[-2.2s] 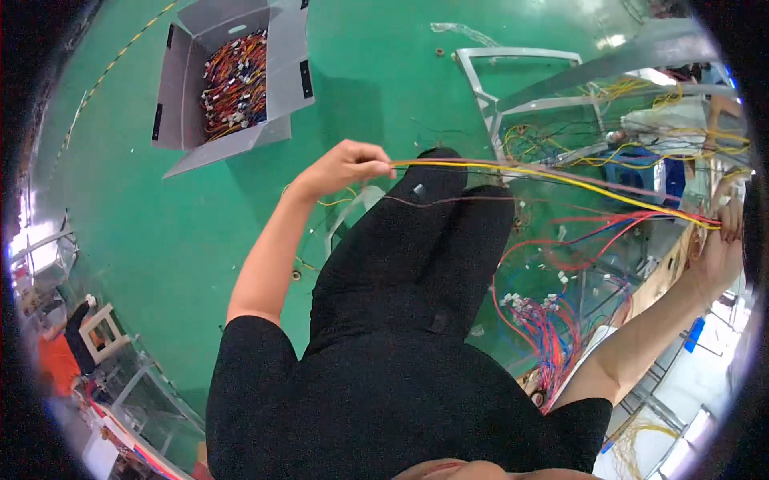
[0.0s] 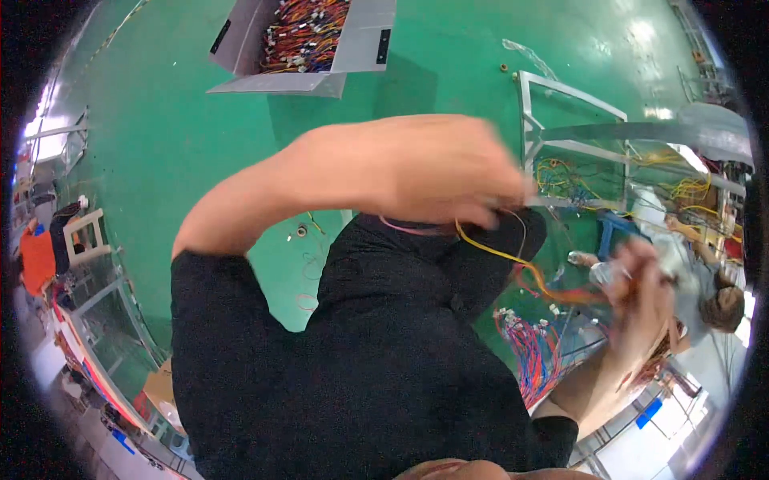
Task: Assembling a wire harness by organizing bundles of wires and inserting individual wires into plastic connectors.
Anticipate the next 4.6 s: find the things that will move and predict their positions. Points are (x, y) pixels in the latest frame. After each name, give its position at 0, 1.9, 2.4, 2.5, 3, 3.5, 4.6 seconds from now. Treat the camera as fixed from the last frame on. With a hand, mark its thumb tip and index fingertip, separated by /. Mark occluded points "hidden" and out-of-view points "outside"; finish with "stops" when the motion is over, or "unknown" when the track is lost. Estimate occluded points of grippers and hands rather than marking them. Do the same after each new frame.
multicolored wire harness with white connectors: (529, 266) (485, 322) (526, 271) (523, 278) (457, 284) (570, 228) (611, 182)
left hand: (482, 206)/(489, 188) (355, 119)/(364, 125) (496, 218)/(493, 224) (494, 172)/(507, 191) (332, 47)/(340, 49) (439, 86)/(449, 98) (593, 216)/(596, 216)
right hand: (662, 285)/(647, 264) (608, 314)/(604, 301) (551, 227)/(537, 219) (540, 243)/(528, 237) (498, 334)/(490, 330) (587, 244)/(578, 231) unknown

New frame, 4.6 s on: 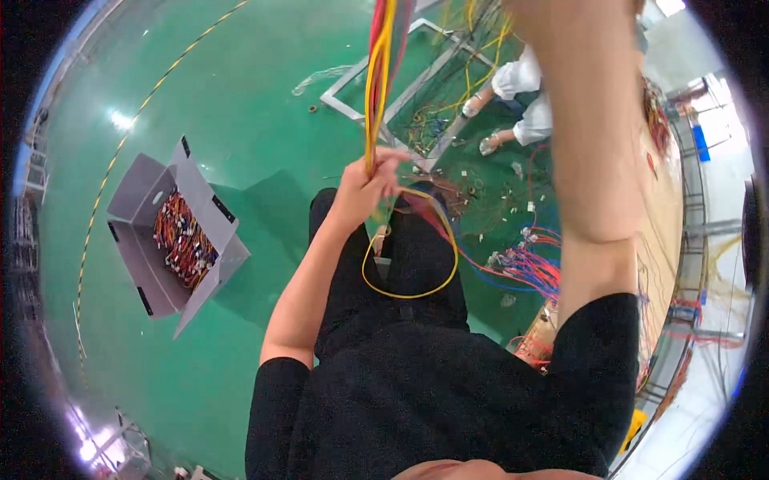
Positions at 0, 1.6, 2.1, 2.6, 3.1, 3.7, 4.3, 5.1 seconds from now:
multicolored wire harness with white connectors: (374, 132) (313, 87) (436, 161) (440, 250) (389, 285) (415, 231) (473, 219) (485, 205)
left hand: (393, 170)/(400, 163) (191, 180)/(194, 180) (204, 229)/(213, 231) (321, 297)/(320, 295) (320, 277)/(317, 279) (229, 187)/(249, 197) (257, 160)/(265, 163) (218, 100)/(226, 96)

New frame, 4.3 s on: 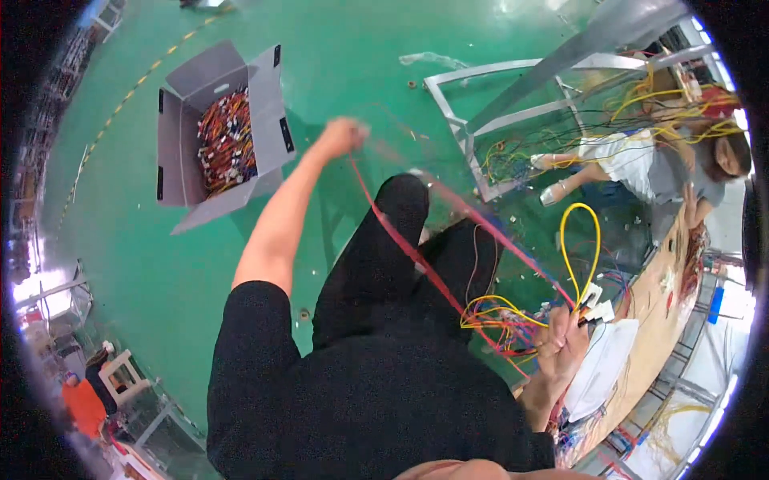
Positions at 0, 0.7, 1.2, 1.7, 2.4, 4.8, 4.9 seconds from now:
multicolored wire harness with white connectors: (541, 288) (559, 284) (598, 278) (465, 254) (460, 300) (420, 247) (423, 247)
left hand: (358, 108)/(364, 114) (362, 31)/(371, 31) (166, 66)/(175, 58) (44, 278)/(32, 265) (167, 248)/(159, 242) (410, 173)/(393, 187) (404, 167)/(388, 185)
right hand: (574, 315)/(562, 325) (586, 314)/(578, 302) (673, 288)/(676, 265) (522, 228)/(512, 251) (650, 191)/(614, 191) (471, 222)/(453, 249) (477, 222)/(463, 251)

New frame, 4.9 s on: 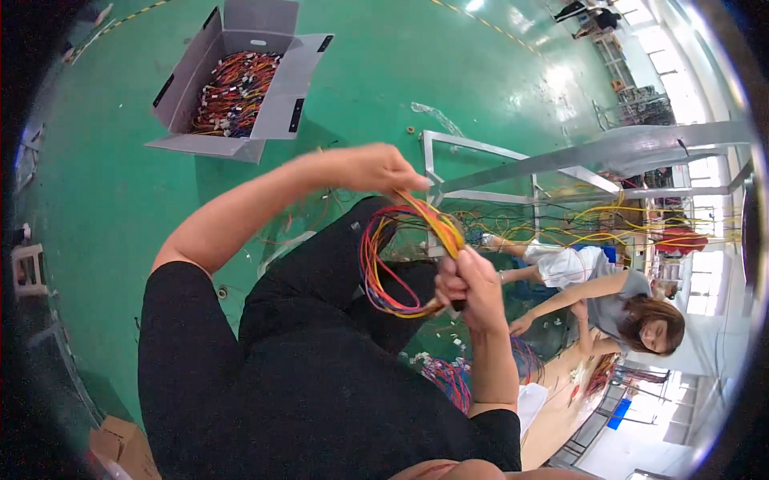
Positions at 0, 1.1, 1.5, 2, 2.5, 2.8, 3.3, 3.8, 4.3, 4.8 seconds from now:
multicolored wire harness with white connectors: (408, 254) (420, 275) (477, 258) (488, 260) (489, 233) (434, 258) (429, 265) (485, 238) (483, 224) (455, 238)
left hand: (416, 185)/(393, 195) (408, 180)/(403, 178) (385, 218)/(384, 233) (365, 231)/(361, 240) (409, 308)/(411, 302) (447, 274)/(448, 261) (451, 246)/(443, 233) (398, 207)/(396, 218) (408, 299)/(409, 287) (438, 218)/(422, 214)
right hand: (466, 245)/(445, 266) (460, 272)/(445, 274) (553, 259)/(535, 268) (559, 262)/(546, 268) (498, 232)/(491, 236) (451, 244)/(449, 240) (454, 248)/(447, 252) (548, 237)/(541, 238) (518, 219)/(506, 225) (476, 229)/(467, 234)

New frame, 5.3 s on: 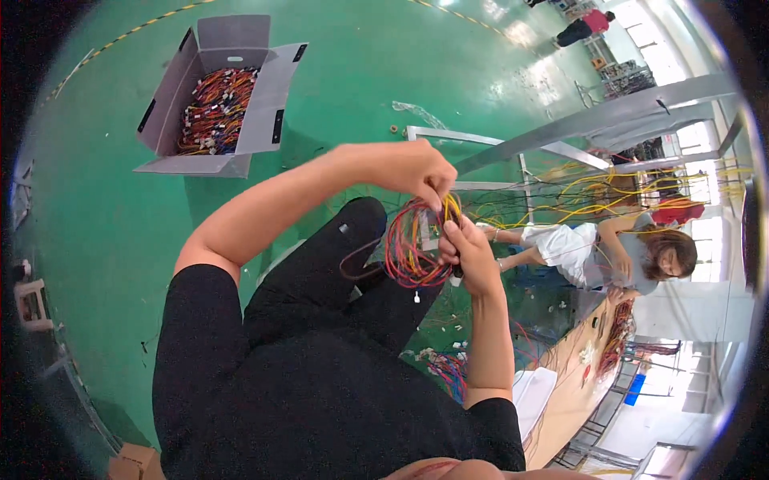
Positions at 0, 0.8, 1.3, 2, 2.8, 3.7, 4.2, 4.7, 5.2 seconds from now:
multicolored wire harness with white connectors: (418, 242) (490, 208) (460, 214) (423, 259) (453, 234) (439, 252) (446, 225) (451, 232) (445, 232)
left hand: (436, 210)/(433, 194) (378, 186)/(379, 189) (451, 236)/(447, 216) (412, 240)/(417, 223) (465, 199)/(461, 195) (448, 224)/(447, 220) (445, 240)/(446, 237) (461, 242)/(459, 225) (451, 243)/(457, 233)
right hand: (452, 219)/(445, 227) (565, 210)/(551, 216) (479, 204)/(471, 214) (426, 257)/(434, 251) (479, 228)/(477, 223) (459, 267)/(475, 252) (472, 222)/(472, 222) (452, 231)/(463, 225) (460, 223)/(463, 226)

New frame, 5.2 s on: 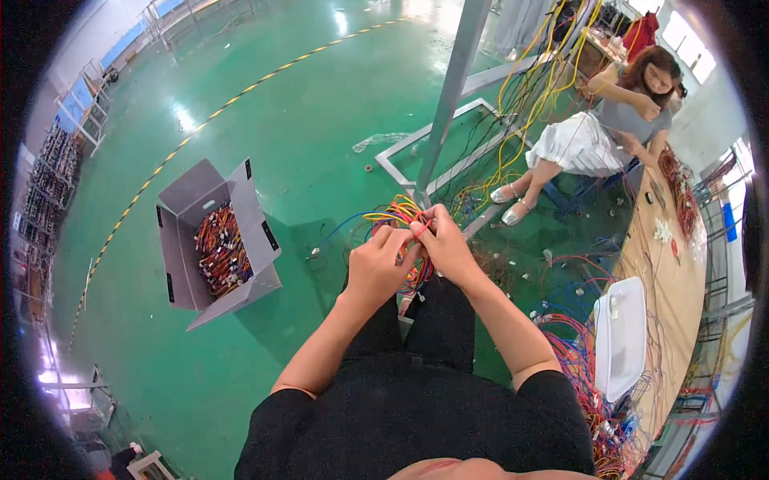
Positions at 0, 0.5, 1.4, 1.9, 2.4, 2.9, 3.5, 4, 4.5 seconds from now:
multicolored wire harness with white connectors: (405, 240) (403, 249) (401, 261) (408, 242) (419, 259) (417, 248) (401, 240) (349, 255) (362, 258)
left hand: (413, 247)/(409, 235) (400, 237)/(397, 235) (397, 228)/(397, 224) (403, 236)/(403, 224) (425, 249)/(422, 242) (408, 219)/(411, 214) (377, 202)/(377, 194) (393, 228)/(392, 212) (337, 221)/(338, 218)
right hand: (413, 223)/(424, 221) (410, 234)/(410, 229) (410, 240)/(415, 232) (414, 231)/(425, 224) (425, 245)/(434, 236) (435, 229)/(431, 214) (425, 219)/(421, 228) (386, 239)/(378, 234) (374, 247)/(368, 240)

